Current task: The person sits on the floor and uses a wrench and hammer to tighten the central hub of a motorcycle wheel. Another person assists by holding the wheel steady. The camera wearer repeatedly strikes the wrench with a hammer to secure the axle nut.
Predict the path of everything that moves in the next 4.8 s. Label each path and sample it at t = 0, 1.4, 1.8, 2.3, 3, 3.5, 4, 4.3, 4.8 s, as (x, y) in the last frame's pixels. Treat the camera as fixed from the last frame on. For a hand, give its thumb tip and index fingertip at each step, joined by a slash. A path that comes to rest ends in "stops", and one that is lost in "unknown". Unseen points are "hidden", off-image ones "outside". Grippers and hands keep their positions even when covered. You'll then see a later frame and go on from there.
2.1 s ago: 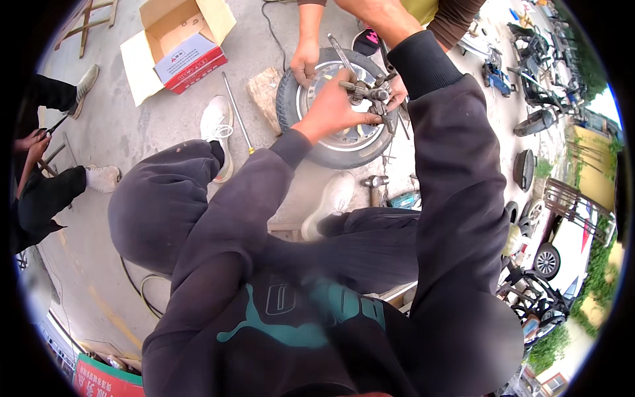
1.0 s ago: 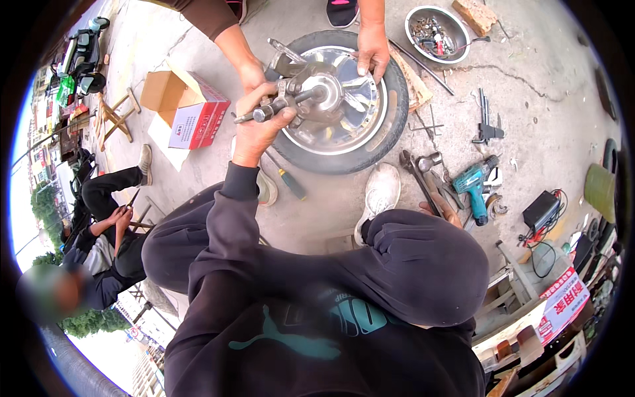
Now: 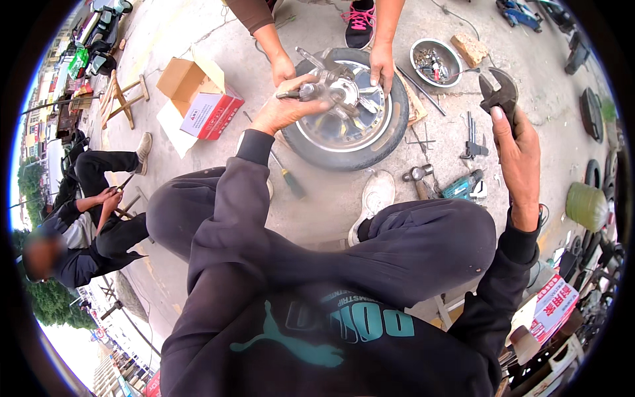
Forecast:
large adjustable wrench: (509, 121) (383, 120) (363, 116) (359, 126) (264, 129) (305, 35) (335, 33) (407, 34) (412, 63)
metal three-jaw gear puller: (319, 87) (335, 84) (328, 86) (327, 86) (349, 81) (337, 85) stops
left hand: (326, 104)/(319, 83) (338, 113)/(340, 82) (346, 111)/(337, 82) (349, 105)/(320, 78) (338, 95)/(326, 82) (350, 109)/(330, 79) (352, 111)/(333, 83) (348, 110)/(327, 82) (348, 109)/(326, 82)
right hand: (492, 111)/(491, 123) (354, 101)/(368, 112) (340, 97)/(353, 112) (372, 195)/(371, 147) (246, 177)/(236, 171) outside outside outside (462, 25)/(457, 34)

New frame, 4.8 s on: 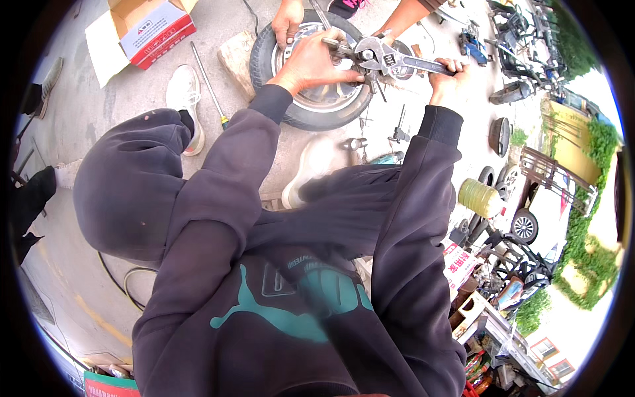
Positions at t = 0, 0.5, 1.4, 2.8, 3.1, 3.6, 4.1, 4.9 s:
large adjustable wrench: (409, 63) (533, 113) hidden hidden hidden hidden hidden hidden
wooden-handled ball-peen hammer: (356, 155) (356, 155) hidden (495, 123) (405, 92) (409, 104) (407, 88) (421, 76)
metal three-jaw gear puller: (352, 54) (347, 52) (331, 46) (345, 41) (360, 47) stops
left hand: (361, 78)/(342, 44) (352, 75)/(340, 45) (328, 60)/(328, 42) (340, 53)/(335, 48) (349, 56)/(343, 50) (344, 54)/(338, 46) (350, 56)/(346, 45) (355, 67)/(346, 49)
right hand: (464, 62)/(460, 66) (594, 121)/(585, 120) (351, 167)/(358, 166) (477, 134)/(483, 134) (395, 107)/(411, 112) (383, 107)/(405, 104) (401, 95)/(415, 104) (407, 89)/(416, 105)

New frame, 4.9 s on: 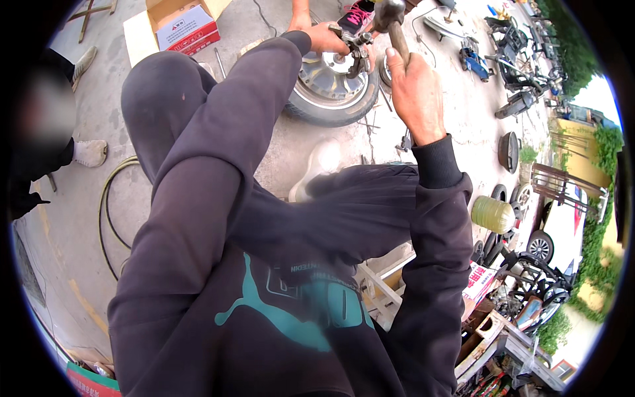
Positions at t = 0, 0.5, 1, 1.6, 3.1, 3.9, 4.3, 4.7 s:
wooden-handled ball-peen hammer: (398, 40) (400, 49) (421, 32) (410, 35) (401, 46) (355, 92) (361, 68) (431, 20)
left hand: (352, 58)/(344, 47) (353, 58)/(344, 49) (350, 54)/(342, 50) (347, 54)/(341, 50) (347, 47)/(343, 44) (346, 46)/(346, 45) (351, 49)/(342, 42) (351, 47)/(344, 41)
right hand: (387, 49)/(402, 71) (397, 52)/(406, 65) (408, 39)/(415, 57) (400, 48)/(410, 67) (387, 52)/(404, 63) (373, 93)/(381, 87) (370, 88)/(380, 82) (415, 35)/(423, 51)

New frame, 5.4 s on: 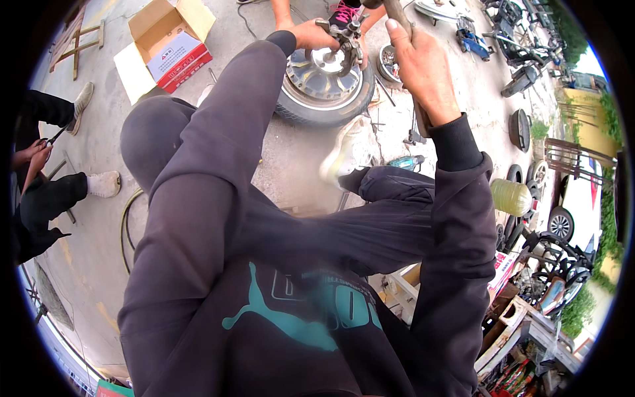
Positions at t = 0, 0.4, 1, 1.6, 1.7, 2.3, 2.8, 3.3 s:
wooden-handled ball-peen hammer: (397, 15) (426, 5) (399, 16) outside (414, 8) (416, 9) (437, 113) (398, 174)
metal three-jaw gear puller: (345, 41) (342, 38) (346, 35) (337, 35) (351, 37) (343, 38) (338, 39) (303, 28)
left hand: (338, 49)/(332, 47) (336, 46)/(328, 45) (344, 48)/(330, 48) (337, 44)/(323, 44) (347, 45)/(332, 46) (343, 42)/(329, 43) (330, 36)/(318, 41) (295, 28)/(293, 31)
right hand: (389, 23)/(399, 45) (418, 7)/(419, 30) (393, 29)/(402, 47) outside/(408, 21) (401, 13)/(401, 37) (408, 17)/(406, 40) (431, 120)/(435, 132) (367, 190)/(374, 181)

